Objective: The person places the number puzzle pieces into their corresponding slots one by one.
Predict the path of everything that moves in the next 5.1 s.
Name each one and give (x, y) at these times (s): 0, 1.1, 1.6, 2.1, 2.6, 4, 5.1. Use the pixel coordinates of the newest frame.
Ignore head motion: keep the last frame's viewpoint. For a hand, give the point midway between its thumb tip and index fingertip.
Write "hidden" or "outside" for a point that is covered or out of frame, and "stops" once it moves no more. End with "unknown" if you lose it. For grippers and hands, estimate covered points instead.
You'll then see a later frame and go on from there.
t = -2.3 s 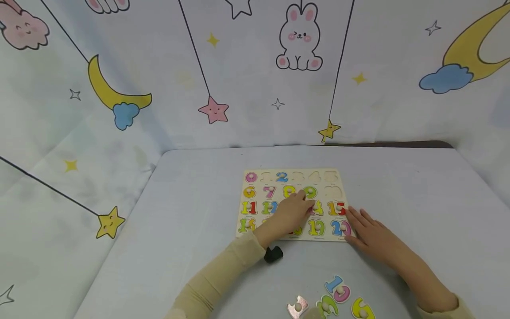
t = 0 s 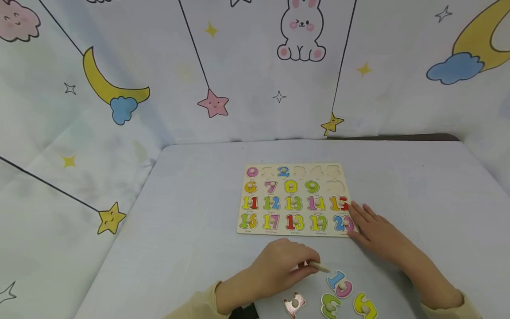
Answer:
red number 4 piece: (319, 267) (295, 228) (303, 165) (308, 163) hidden (320, 173) (305, 172)
left hand: (321, 270) (302, 231) (304, 164) (313, 164) (324, 173) (323, 172) (314, 164)

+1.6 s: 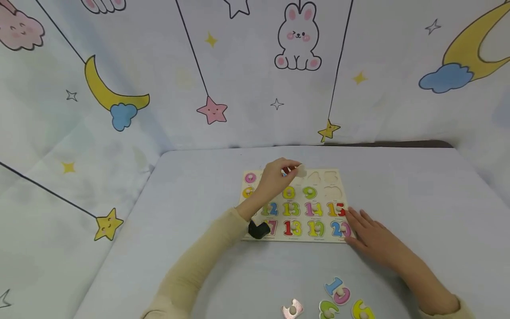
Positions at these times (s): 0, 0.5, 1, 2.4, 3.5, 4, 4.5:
red number 4 piece: (300, 170) (305, 168) hidden (317, 179) (303, 177) (304, 177) (310, 173)
left hand: (301, 169) (310, 169) (321, 178) (320, 177) (311, 169) (306, 178) (313, 167)

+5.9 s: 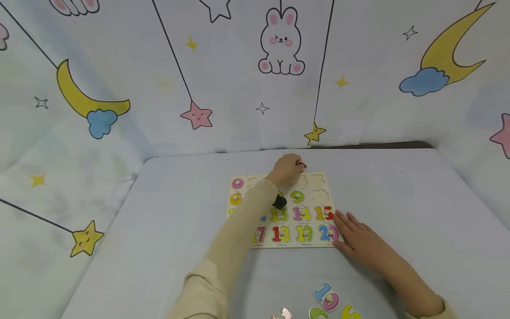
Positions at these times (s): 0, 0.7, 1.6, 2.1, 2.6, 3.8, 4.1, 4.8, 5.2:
red number 4 piece: (301, 164) (301, 163) (304, 177) (305, 183) (303, 181) stops
red-orange number 1 piece: (282, 315) (282, 315) (282, 315) (282, 315) (282, 315) (284, 318) (283, 309) (250, 180) (249, 179)
left hand: (304, 167) (305, 163) (303, 178) (306, 181) (310, 183) outside (285, 310) (255, 182) (254, 181)

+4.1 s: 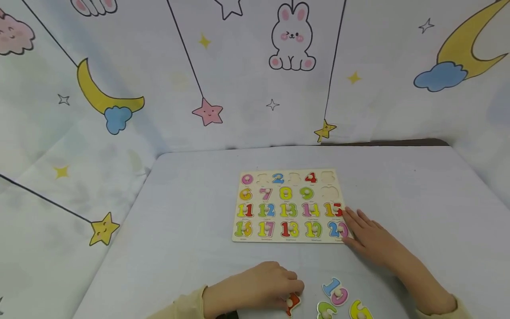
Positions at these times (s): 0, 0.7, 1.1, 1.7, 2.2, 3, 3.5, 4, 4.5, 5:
red-orange number 1 piece: (292, 303) (260, 176) (258, 175) (259, 177) stops
blue and pink number 10 piece: (335, 292) (335, 292) (335, 292) (335, 292) (335, 292) (335, 292) (335, 292) (339, 291) (334, 275) (331, 272)
left hand: (294, 303) (265, 178) (264, 177) (264, 177) (265, 180) (268, 180) (332, 272) (343, 296) (341, 281) (337, 277)

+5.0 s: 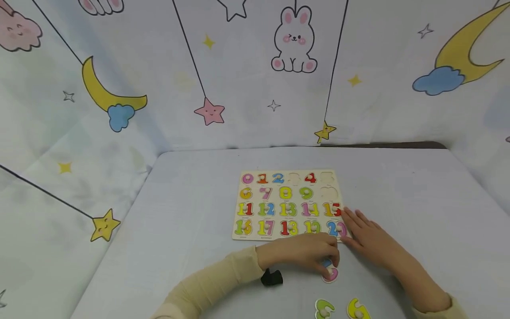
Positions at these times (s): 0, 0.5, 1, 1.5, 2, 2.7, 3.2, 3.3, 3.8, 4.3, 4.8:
blue and pink number 10 piece: (330, 270) (330, 269) (334, 238) (330, 190) stops
left hand: (335, 275) (333, 270) (342, 238) (338, 191) (335, 189) (335, 192) (336, 193) (336, 193) (334, 194) (339, 223) (331, 311)

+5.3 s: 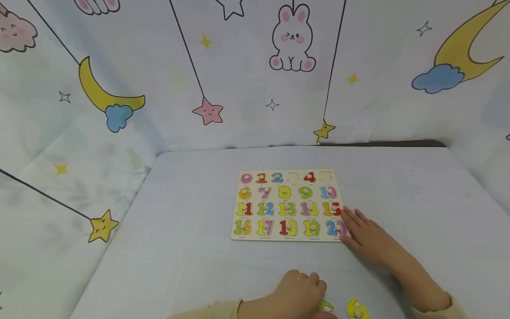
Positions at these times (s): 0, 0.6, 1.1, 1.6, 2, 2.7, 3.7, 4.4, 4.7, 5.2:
green number 3 piece: (326, 307) (333, 311) (335, 315) (330, 306) (332, 304) (316, 229) (293, 176) stops
left hand: (328, 308) (329, 313) (336, 317) (337, 307) (341, 311) (326, 229) (300, 173) stops

